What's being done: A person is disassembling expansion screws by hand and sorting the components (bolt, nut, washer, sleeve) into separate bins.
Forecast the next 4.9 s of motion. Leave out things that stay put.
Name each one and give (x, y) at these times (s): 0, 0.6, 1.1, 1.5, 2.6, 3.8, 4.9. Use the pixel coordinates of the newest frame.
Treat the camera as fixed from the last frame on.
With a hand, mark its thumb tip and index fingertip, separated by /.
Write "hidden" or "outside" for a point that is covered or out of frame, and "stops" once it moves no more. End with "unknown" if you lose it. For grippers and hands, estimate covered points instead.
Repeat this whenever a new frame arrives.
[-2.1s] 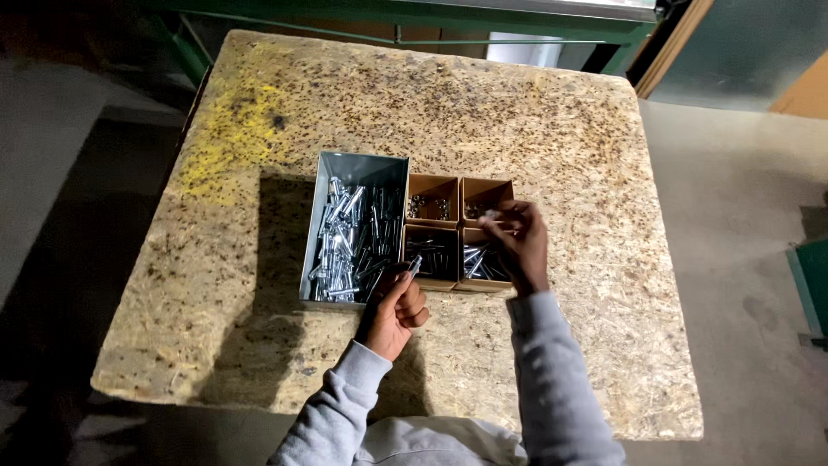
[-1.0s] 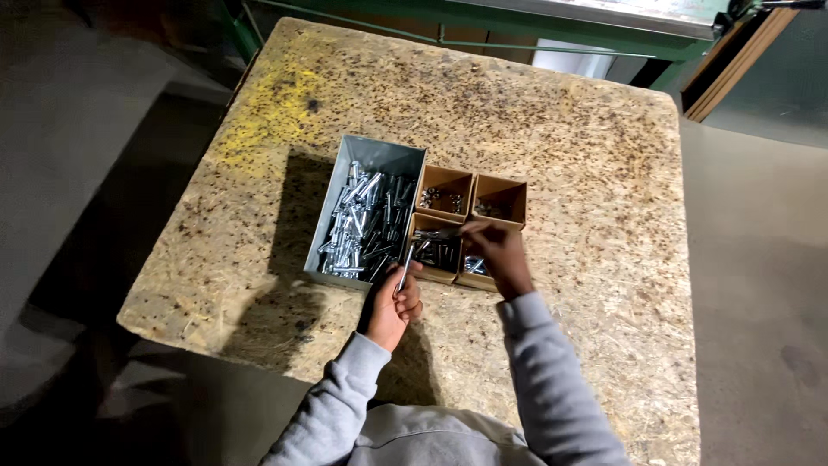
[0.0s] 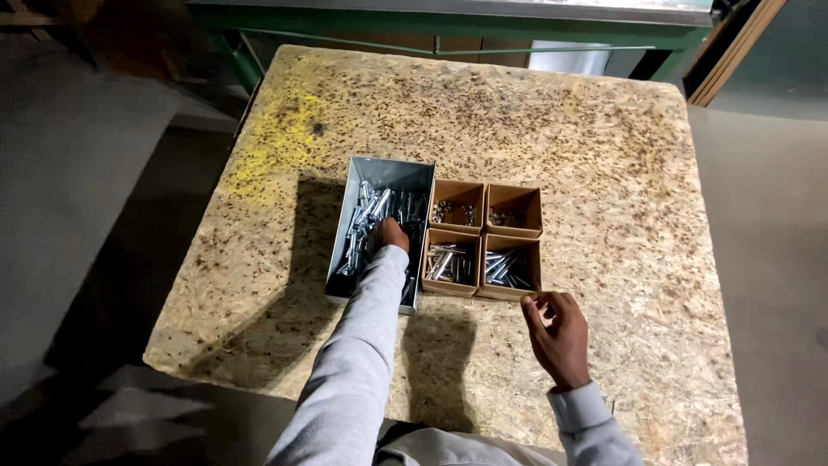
steel expansion screw bolt: hidden (464, 281) (473, 276) (474, 261) (460, 268) (456, 277) (428, 276)
left hand: (401, 231)/(400, 235) (458, 290)/(456, 283) (466, 279)/(467, 287) (448, 270)/(450, 259) (436, 270)/(437, 273) (438, 264)/(433, 302) (411, 272)/(422, 298)
right hand: (523, 299)/(530, 303) (485, 263)/(483, 291) (487, 256)/(487, 277) (505, 243)/(502, 266) (493, 248)/(489, 276) (481, 272)/(481, 270) (438, 278)/(429, 256)

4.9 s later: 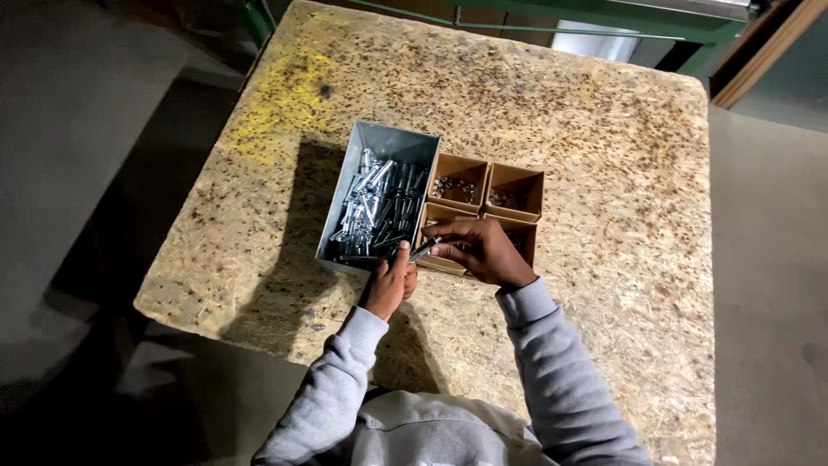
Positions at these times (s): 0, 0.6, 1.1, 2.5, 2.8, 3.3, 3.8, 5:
steel expansion screw bolt: hidden hidden hidden hidden (431, 236) (467, 269) (478, 251) (471, 259)
left hand: (406, 246)/(415, 273) (404, 241)/(407, 275) (415, 231)/(412, 273) (375, 195)/(363, 179) (441, 234)/(441, 210) (469, 273)/(477, 256) (456, 252)/(462, 249) (452, 247)/(449, 281)
right hand: (431, 252)/(424, 229) (487, 192)/(501, 168) (492, 226)/(489, 211) (522, 293)/(522, 300) (500, 276)/(498, 287) (477, 253)/(479, 275) (510, 238)/(502, 261) (500, 246)/(498, 264)

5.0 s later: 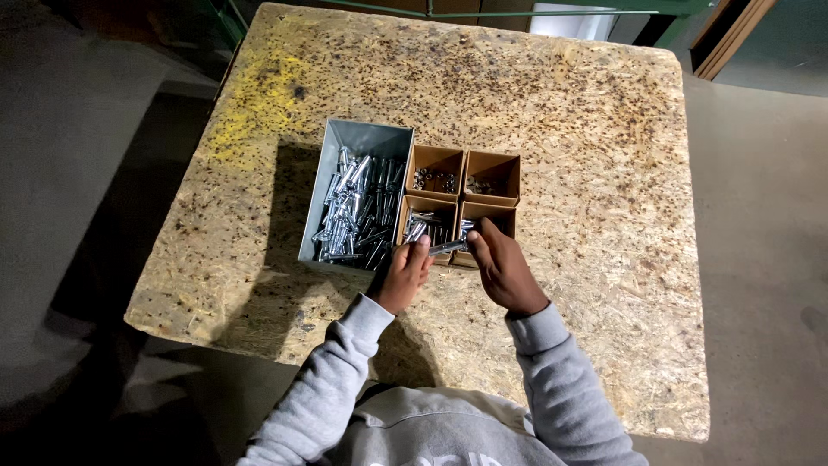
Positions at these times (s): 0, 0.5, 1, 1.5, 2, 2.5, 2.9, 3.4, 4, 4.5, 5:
steel expansion screw bolt: (445, 247) (438, 254) (412, 247) (399, 246) (403, 247) (410, 257) (383, 216) hidden hidden hidden hidden
steel expansion screw bolt: hidden hidden hidden hidden hidden hidden hidden hidden (343, 205) (471, 258) (461, 263)
left hand: (426, 237)/(427, 271) (417, 243)/(421, 281) (392, 239)/(395, 275) (383, 243)/(389, 275) (384, 242)/(387, 276) (403, 241)/(404, 273) (375, 225)/(376, 253) (414, 214)/(414, 234) (348, 210)/(340, 203) (460, 271)/(464, 255) (448, 272)/(449, 269)
right hand: (472, 232)/(473, 251) (460, 241)/(460, 243) (504, 202)/(491, 209) (420, 234)/(410, 213) (495, 188)/(486, 175) (409, 258)/(411, 246) (554, 192)/(544, 190) (501, 233)/(505, 231) (475, 311)/(473, 315) (484, 247)/(483, 269) (486, 245)/(481, 263)

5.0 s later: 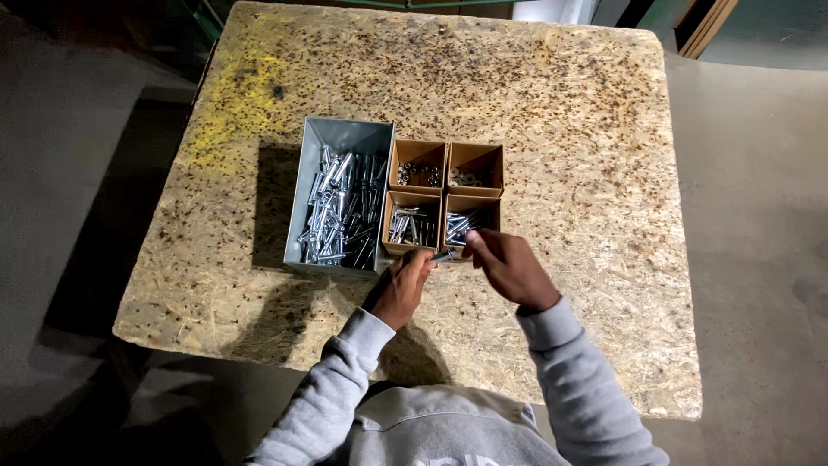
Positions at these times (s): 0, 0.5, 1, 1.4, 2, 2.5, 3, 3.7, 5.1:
steel expansion screw bolt: (444, 256) (442, 257) (439, 257) (415, 252) (410, 248) (421, 231) (370, 208) (433, 239) hidden
metal screw sleeve: hidden hidden hidden hidden hidden hidden (540, 158) (446, 230) hidden
left hand: (432, 266)/(433, 263) (430, 266)/(431, 264) (432, 258)/(429, 272) (408, 246)/(421, 264) (403, 241)/(415, 254) (416, 236)/(420, 237) (364, 207)/(381, 211) (432, 237)/(438, 240) (342, 234)/(344, 231)
right hand: (467, 237)/(463, 255) (454, 269)/(452, 241) (447, 250)/(443, 244) (442, 202)/(451, 214) (450, 194)/(441, 190) (446, 199)/(452, 203) (552, 162)/(540, 158) (446, 213)/(447, 213) (446, 255)/(454, 246)

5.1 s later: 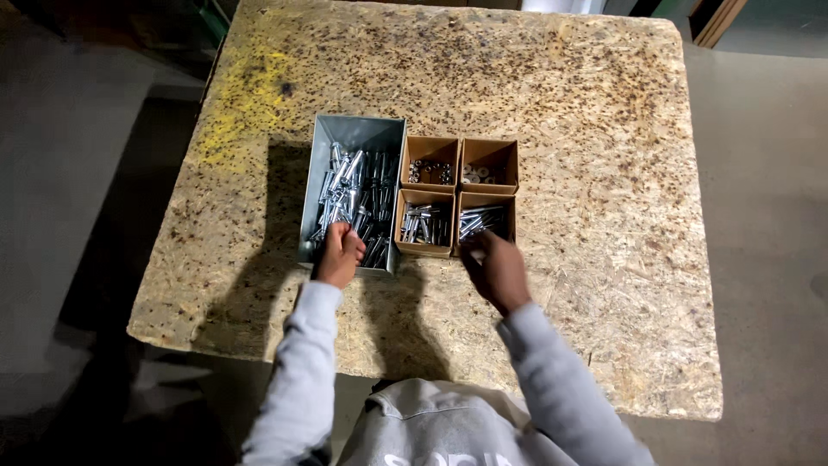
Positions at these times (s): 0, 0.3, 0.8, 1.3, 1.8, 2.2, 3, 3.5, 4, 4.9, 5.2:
steel expansion screw bolt: hidden (370, 245) (371, 252) (364, 258) (370, 256) (405, 266) (446, 261) (448, 267) (451, 262) (441, 258) (439, 258)
shiny metal screw sleeve: hidden hidden hidden (462, 181) (502, 205) (473, 225) hidden hidden hidden hidden hidden
left hand: (351, 233)/(353, 230) (368, 256)/(372, 257) (369, 262)/(369, 261) (362, 268)/(366, 267) (368, 267)/(371, 265) (394, 279)/(400, 272) (428, 265)/(437, 276) (432, 267)/(445, 280) (445, 269)/(445, 267) (427, 252)/(432, 282) (427, 253)/(431, 283)
right hand: (456, 254)/(464, 244) (435, 216)/(435, 217) (420, 214)/(419, 224) (466, 174)/(466, 178) (495, 198)/(501, 198) (488, 231)/(486, 234) (467, 250)/(471, 244) (455, 264)/(459, 256) (459, 262)/(459, 251) (452, 253)/(451, 233) (445, 252)/(447, 238)

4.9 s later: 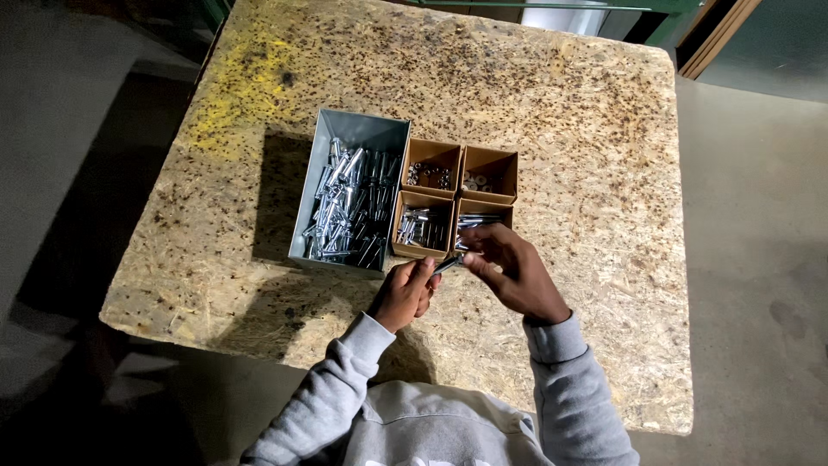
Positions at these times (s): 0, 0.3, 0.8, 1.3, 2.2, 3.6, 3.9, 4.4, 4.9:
steel expansion screw bolt: (448, 264) (445, 264) (429, 258) (420, 256) (430, 256) (386, 234) (400, 244) hidden hidden
metal screw sleeve: hidden hidden hidden hidden hidden (539, 169) (465, 226) hidden hidden
left hand: (432, 256)/(435, 287) (431, 258)/(433, 288) (415, 252)/(421, 280) (409, 250)/(419, 277) (420, 248)/(428, 276) (380, 234)/(398, 237) (398, 241)/(406, 242) (358, 216)/(358, 221) (353, 214)/(335, 215)
right hand: (463, 260)/(462, 239) (456, 258)/(457, 244) (500, 230)/(498, 220) (451, 179)/(464, 149) (439, 261)/(429, 244) (537, 189)/(537, 177) (431, 224)/(447, 219) (495, 219)/(504, 225) (478, 228)/(484, 234)

